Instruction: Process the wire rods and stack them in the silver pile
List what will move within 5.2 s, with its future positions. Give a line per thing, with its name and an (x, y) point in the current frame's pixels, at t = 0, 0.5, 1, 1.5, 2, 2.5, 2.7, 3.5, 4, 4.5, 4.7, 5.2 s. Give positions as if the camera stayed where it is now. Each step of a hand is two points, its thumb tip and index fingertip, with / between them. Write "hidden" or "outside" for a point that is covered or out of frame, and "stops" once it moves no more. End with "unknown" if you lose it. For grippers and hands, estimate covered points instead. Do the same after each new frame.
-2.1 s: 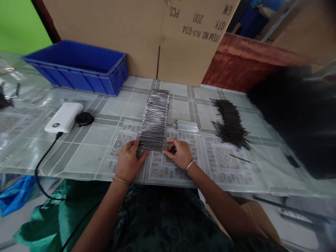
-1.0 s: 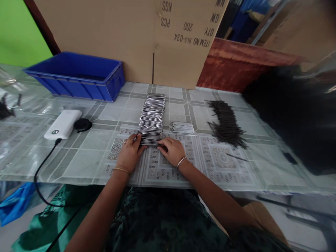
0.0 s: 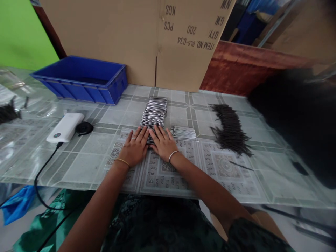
left hand: (147, 146)/(150, 131) (155, 152)/(151, 132) (152, 146)/(151, 130) (150, 148)/(151, 131) (152, 141)/(152, 123) (153, 132)/(152, 117) (157, 157)/(153, 128) (151, 134)/(153, 121) (153, 132)/(154, 119) unknown
right hand: (150, 145)/(149, 130) (150, 145)/(150, 130) (151, 154)/(151, 138) (150, 147)/(150, 131) (151, 135)/(153, 122) (152, 124)/(156, 115) (152, 124)/(156, 115) (144, 140)/(151, 124) unknown

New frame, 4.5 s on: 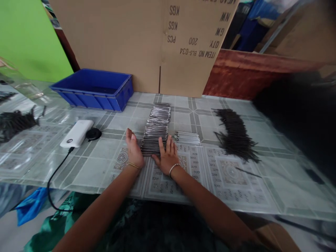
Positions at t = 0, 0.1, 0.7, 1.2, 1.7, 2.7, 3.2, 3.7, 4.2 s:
thin black rod: (248, 172) (248, 172) (248, 172) (248, 172) (248, 172) (246, 168) (200, 166) stops
right hand: (152, 156)/(160, 139) (153, 156)/(160, 139) (152, 155)/(160, 138) (151, 157)/(161, 140) (170, 157)/(179, 139) (237, 168)/(233, 165) (202, 168)/(197, 164) (200, 168)/(196, 165) (200, 169)/(195, 166)

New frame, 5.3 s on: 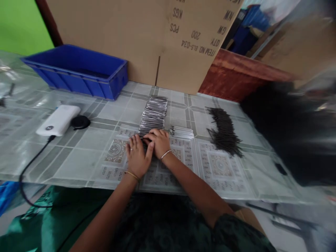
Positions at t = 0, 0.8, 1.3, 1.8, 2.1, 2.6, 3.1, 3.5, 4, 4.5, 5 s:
thin black rod: hidden hidden (214, 131) (208, 135) (215, 133) (207, 138) (197, 153) (193, 156) (193, 156) (193, 156) (176, 156)
left hand: (151, 145)/(137, 135) (181, 146)/(184, 140) (180, 140)/(179, 140) (181, 155)/(181, 151) (170, 161)/(173, 155) (173, 160)/(173, 158) (174, 158)/(172, 157) (174, 159)/(173, 158) (175, 159)/(173, 158) (175, 159)/(174, 158) (170, 156)/(169, 151)
right hand: (142, 140)/(142, 138) (212, 138)/(212, 137) (216, 132)/(214, 128) (210, 134)/(208, 134) (213, 137)/(209, 135) (211, 138)/(208, 137) (202, 152)/(197, 150) (192, 157)/(188, 156) (192, 157)/(188, 156) (191, 157)/(188, 156) (181, 157)/(179, 157)

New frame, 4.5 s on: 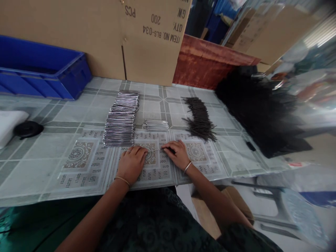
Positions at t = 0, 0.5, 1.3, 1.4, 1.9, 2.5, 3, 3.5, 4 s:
thin black rod: (166, 148) (147, 150) (112, 142) (112, 139) hidden hidden hidden hidden hidden
thin black rod: hidden hidden hidden hidden hidden hidden (199, 123) (207, 119) (169, 146)
thin silver wire: hidden hidden hidden hidden hidden hidden hidden (161, 139) (156, 146)
left hand: (146, 154)/(147, 153) (139, 151)/(138, 146) (104, 143)/(101, 130) (98, 139)/(92, 128) (116, 133)/(101, 129) (147, 143)/(150, 134) (153, 132)/(154, 134) (154, 144)/(157, 138) (145, 152)/(150, 147)
right hand: (164, 149)/(162, 148) (152, 151)/(152, 151) (115, 145)/(114, 145) (110, 141)/(110, 141) (115, 151)/(108, 135) (184, 127)/(184, 122) (201, 123)/(199, 122) (204, 121)/(200, 118) (168, 147)/(165, 146)

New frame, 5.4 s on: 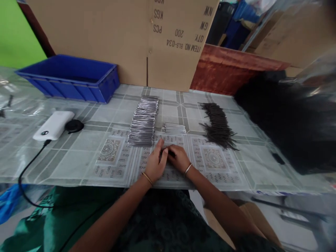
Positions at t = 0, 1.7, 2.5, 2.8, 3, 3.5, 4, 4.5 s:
thin black rod: hidden hidden hidden (211, 140) (219, 132) (230, 125) (162, 105) (162, 105)
left hand: (167, 151)/(164, 139) (120, 132)/(120, 125) (165, 142)/(170, 136) (166, 137)/(167, 137) (167, 135)/(168, 136) (170, 153)/(176, 147) (172, 153)/(172, 150) (173, 153)/(173, 152)
right hand: (164, 153)/(164, 154) (149, 141)/(162, 131) (209, 143)/(209, 138) (211, 140)/(209, 139) (218, 133)/(218, 132) (229, 124)/(228, 124) (219, 132)/(215, 128) (241, 158)/(237, 157)

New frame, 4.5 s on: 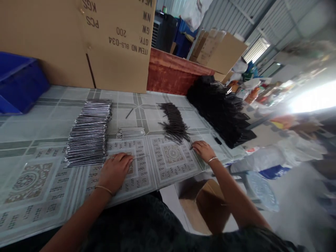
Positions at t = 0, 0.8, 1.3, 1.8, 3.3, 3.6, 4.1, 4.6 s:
thin black rod: (191, 146) (152, 151) (153, 152) (129, 157) (118, 142) (139, 155) (140, 154) (140, 153)
left hand: (131, 161)/(132, 159) (129, 160)/(131, 159) (130, 160)/(132, 159) (125, 157)/(124, 150) (103, 156)/(106, 141) (125, 166)/(130, 161) (131, 162)/(133, 160) (131, 161)/(133, 160)
right hand: (194, 149)/(192, 148) (150, 153)/(147, 152) (150, 153)/(147, 153) (128, 159)/(129, 159) (123, 144)/(121, 143) (153, 132)/(148, 130) (163, 124)/(160, 119) (164, 127)/(164, 125)

